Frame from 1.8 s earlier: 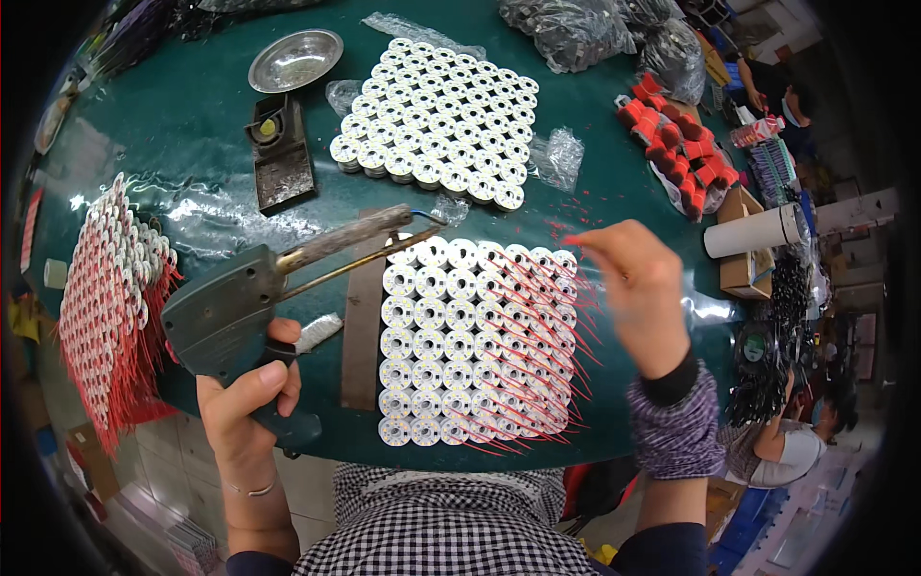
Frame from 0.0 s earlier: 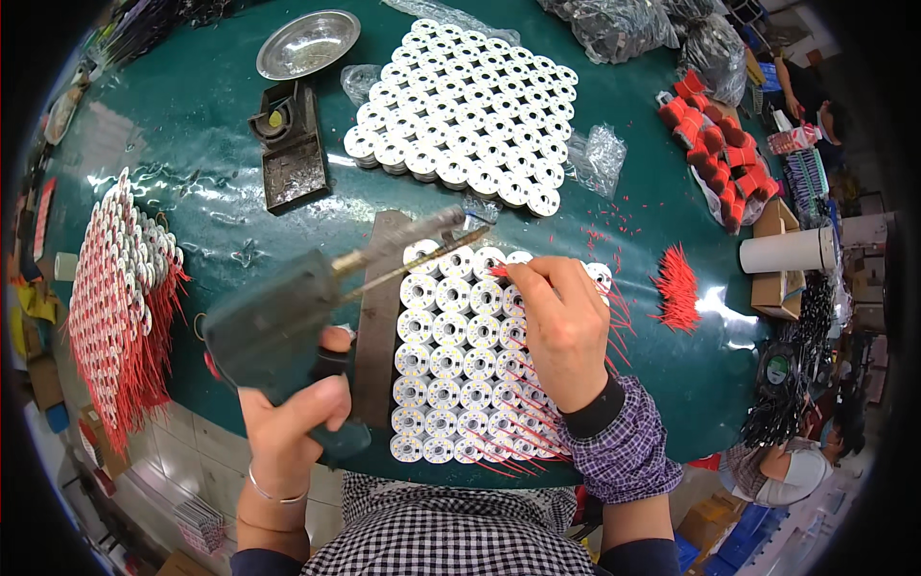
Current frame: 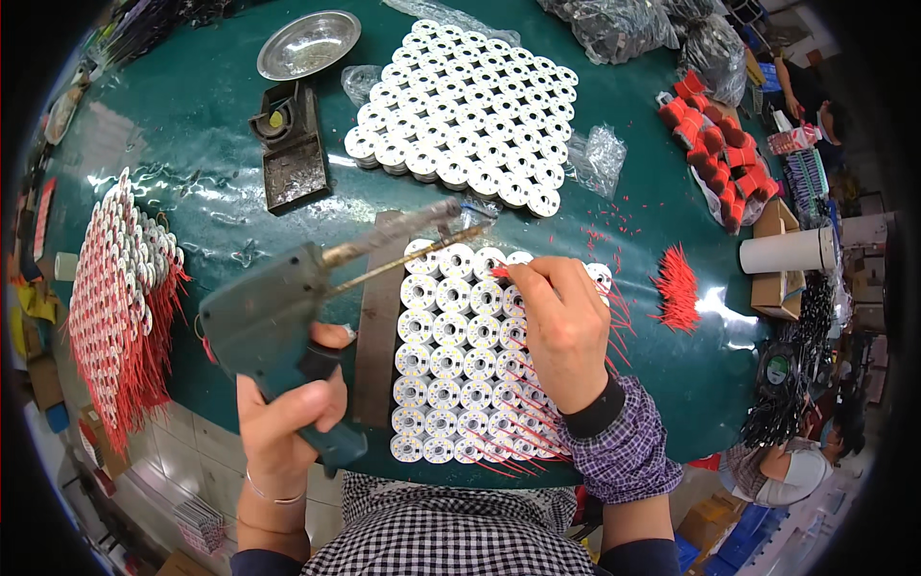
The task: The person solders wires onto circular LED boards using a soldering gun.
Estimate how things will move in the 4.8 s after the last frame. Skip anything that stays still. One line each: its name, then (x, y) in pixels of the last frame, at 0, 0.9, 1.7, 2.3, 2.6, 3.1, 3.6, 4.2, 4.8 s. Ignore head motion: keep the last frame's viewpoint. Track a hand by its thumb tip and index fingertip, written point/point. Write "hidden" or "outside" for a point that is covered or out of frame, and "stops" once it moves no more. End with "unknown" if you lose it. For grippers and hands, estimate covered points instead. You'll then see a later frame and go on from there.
dark green soldering gun: (285, 305) (370, 349) (328, 356) (347, 359) (375, 376) (383, 377) (350, 377) (360, 382) (374, 386)
small bunch of red wires: (501, 271) (484, 275) (483, 276) (497, 303) (497, 303) (498, 302) (500, 302) (482, 309) (480, 310)
left hand: (319, 382)/(315, 322) (381, 399)/(370, 358) (360, 407)/(337, 361) (370, 425)/(345, 367) (391, 423)/(379, 392) (396, 419)/(387, 393) (375, 426)/(349, 377) (382, 431)/(366, 393) (386, 429)/(376, 405)
right hand: (530, 297)/(524, 267) (512, 301)/(506, 273) (512, 302)/(504, 274) (528, 330)/(521, 303) (524, 331)/(519, 303) (526, 330)/(519, 302) (532, 331)/(527, 306) (513, 331)/(505, 309) (507, 328)/(501, 306)

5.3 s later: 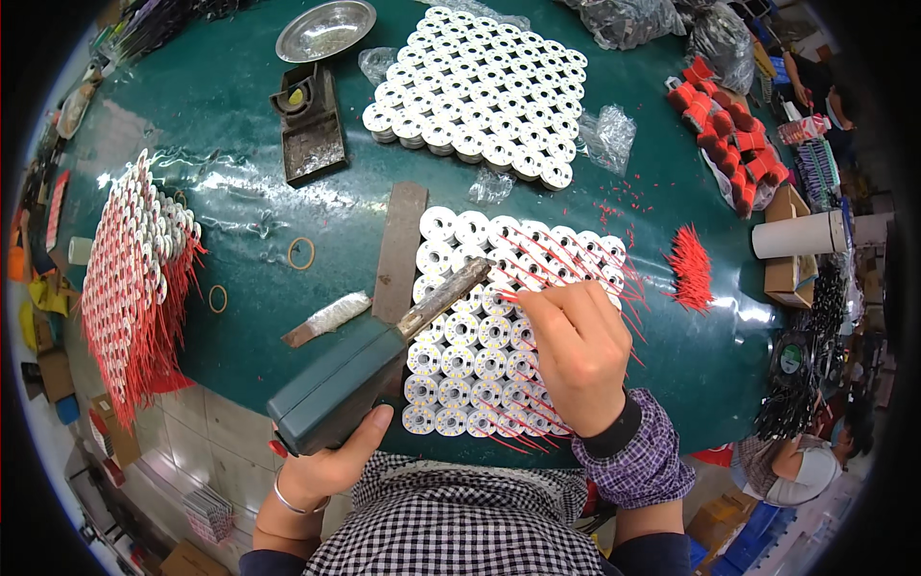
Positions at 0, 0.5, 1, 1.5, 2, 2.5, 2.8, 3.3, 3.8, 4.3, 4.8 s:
dark green soldering gun: (363, 366) (391, 376) (392, 373) (368, 383) (381, 387) (370, 394) (362, 399) (383, 405) (386, 404) (364, 411) (389, 404)
small bunch of red wires: (509, 297) (512, 303) (511, 300) (507, 316) (506, 314) (505, 312) (507, 331) (506, 333) (505, 337) (505, 341) (503, 329)
left hand: (384, 416)/(367, 371) (405, 420)/(399, 399) (401, 417)/(395, 394) (385, 431)/(374, 392) (393, 426)/(386, 401) (383, 433)/(376, 407) (379, 438)/(369, 408) (392, 443)/(386, 416) (393, 444)/(387, 418) (379, 450)/(370, 419) (394, 440)/(391, 417)
right hand: (537, 322)/(533, 295) (537, 328)/(535, 305) (536, 328)/(533, 301) (535, 343)/(532, 316) unknown

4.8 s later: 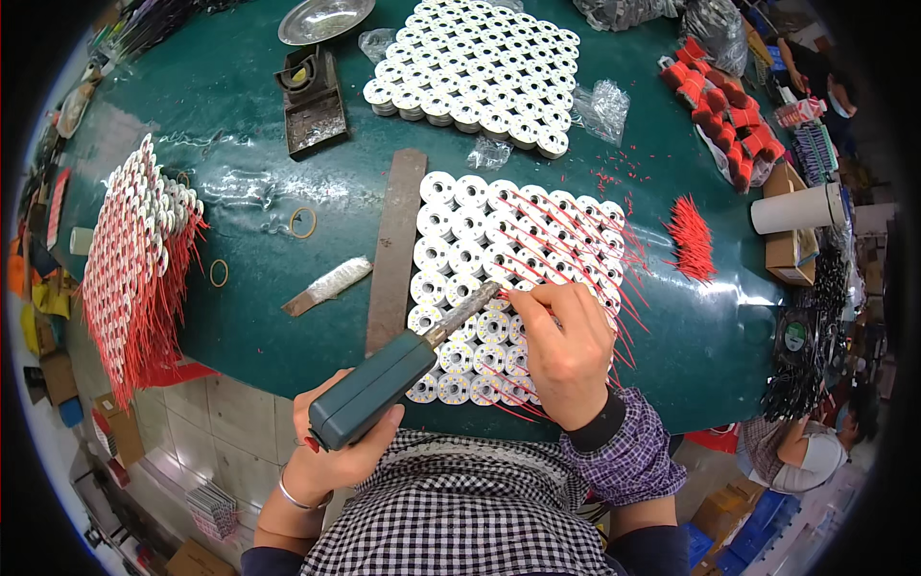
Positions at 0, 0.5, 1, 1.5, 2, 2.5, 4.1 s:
dark green soldering gun: (390, 373) (375, 380) (375, 385) (378, 385) (363, 393) (386, 401) (363, 408)
small bunch of red wires: (504, 294) (505, 294) (496, 304) (494, 303) (505, 323) (506, 324) hidden
left hand: (395, 412)/(392, 386) (388, 418)/(382, 391) (386, 424)/(380, 400) (384, 425)/(380, 405) (381, 436)/(371, 412) (392, 442)/(386, 418) (376, 448)/(369, 423)
right hand: (526, 320)/(523, 297) (527, 320)/(523, 296) (521, 328)/(512, 308) (518, 326)/(512, 306) (529, 346)/(522, 327) (528, 347)/(523, 331) (518, 352)/(513, 336)

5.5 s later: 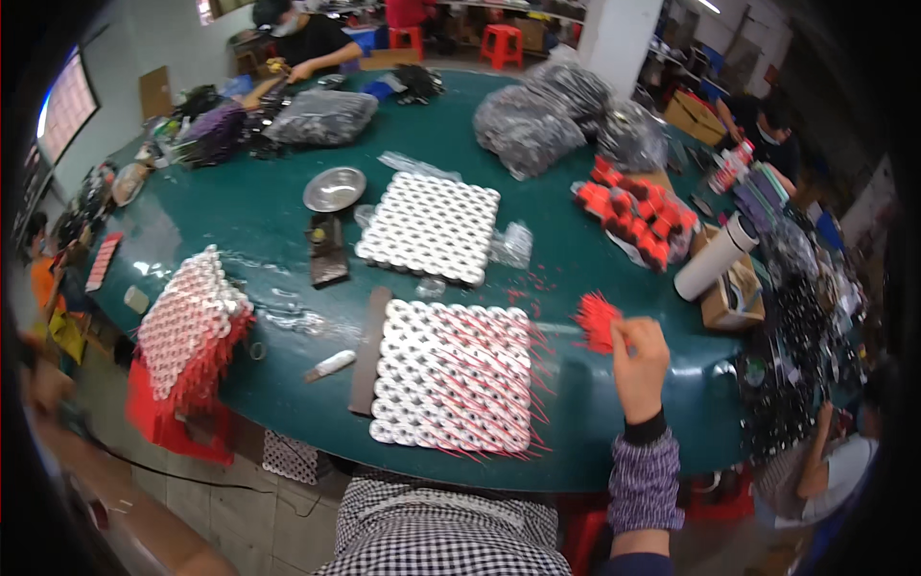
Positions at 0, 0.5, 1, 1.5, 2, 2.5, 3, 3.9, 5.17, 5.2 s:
dark green soldering gun: hidden (242, 372) (249, 394) (252, 392) (248, 409) (236, 418) (243, 418) (298, 423) (290, 421) (290, 421)
small bunch of red wires: hidden hidden hidden hidden hidden (596, 306) (569, 330) (430, 390) (544, 338) (558, 342)
right hand: (616, 330)/(616, 330) (604, 298)/(607, 295) (604, 308)/(604, 299) (609, 302)/(607, 297) (608, 299)/(603, 296) (604, 313)/(599, 309) (576, 339)/(576, 337) (455, 396)/(439, 383) (563, 341)/(554, 335) (574, 346)/(567, 342)

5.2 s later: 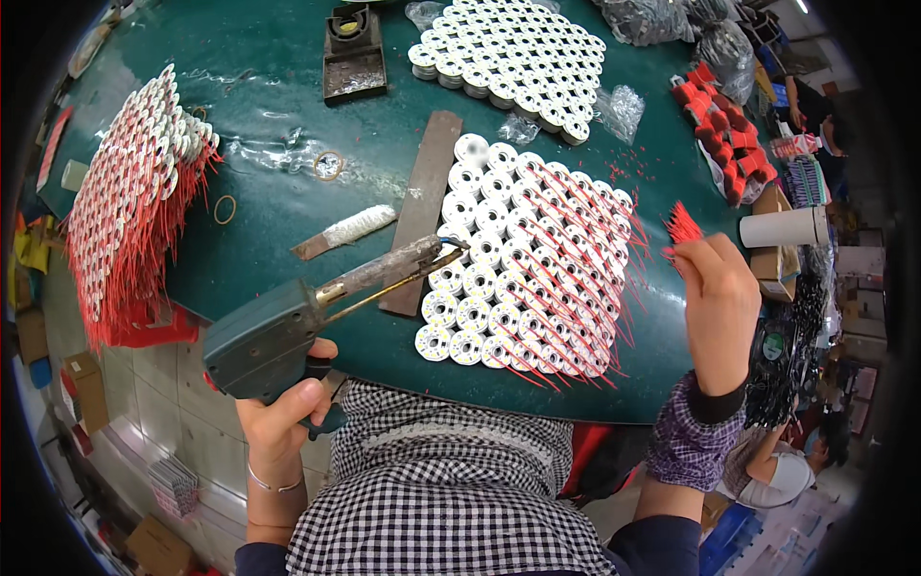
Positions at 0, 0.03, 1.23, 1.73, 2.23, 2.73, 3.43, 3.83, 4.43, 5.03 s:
dark green soldering gun: (285, 331) (284, 331) (385, 384) (383, 388) (300, 317) (362, 201) (408, 207) (406, 208) (384, 214) (394, 220)
small bunch of red wires: (671, 252) (677, 261) (511, 327) (510, 327) (555, 302) (517, 165) (513, 167) (510, 168) (506, 168) (500, 171)
left hand: (311, 387)/(295, 321) (312, 387)/(295, 321) (394, 422)/(385, 392) (389, 424)/(380, 402) (341, 386)/(311, 310) (372, 282)/(359, 205) (408, 253)/(401, 233) (404, 258)/(403, 237) (397, 263)/(386, 244) (392, 263)/(385, 244)
right hand: (692, 265)/(685, 255) (694, 274)/(689, 265) (534, 342)/(531, 323) (532, 343)/(530, 325) (581, 317)/(576, 298) (533, 179)/(534, 170) (533, 182)/(530, 168) (537, 188)/(531, 167) (528, 187)/(523, 166) (523, 189)/(519, 168)

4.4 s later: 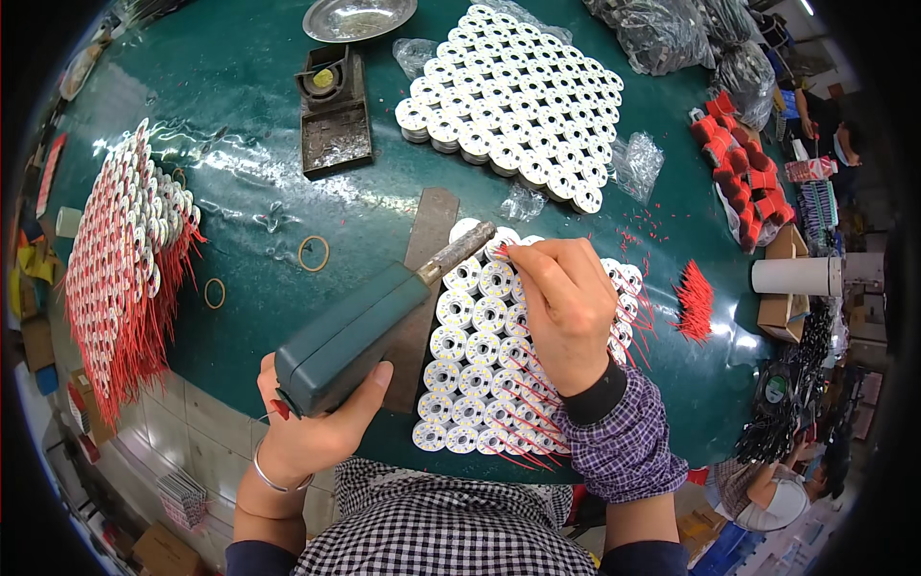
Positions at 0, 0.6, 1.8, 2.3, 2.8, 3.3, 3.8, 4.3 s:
dark green soldering gun: (371, 320) (383, 324) (372, 320) (380, 321) (356, 337) (379, 349) (383, 348) (356, 357)
small bunch of red wires: (504, 251) (498, 253) (499, 256) (494, 252) (508, 272) (505, 278) (504, 276) (500, 289)
left hand: (387, 372)/(376, 353) (383, 370)/(375, 353) (383, 372)/(374, 351) (386, 369)/(378, 352) (371, 384)/(357, 355) (386, 397)/(378, 360) (384, 396)/(379, 361) (369, 403)/(358, 375)
right hand: (527, 268)/(522, 252) (522, 270)/(517, 253) (529, 272)/(521, 259) (524, 274)/(514, 254) (531, 286)/(527, 274) (533, 302)/(526, 280) (530, 301)/(524, 281) (525, 312)/(521, 288)

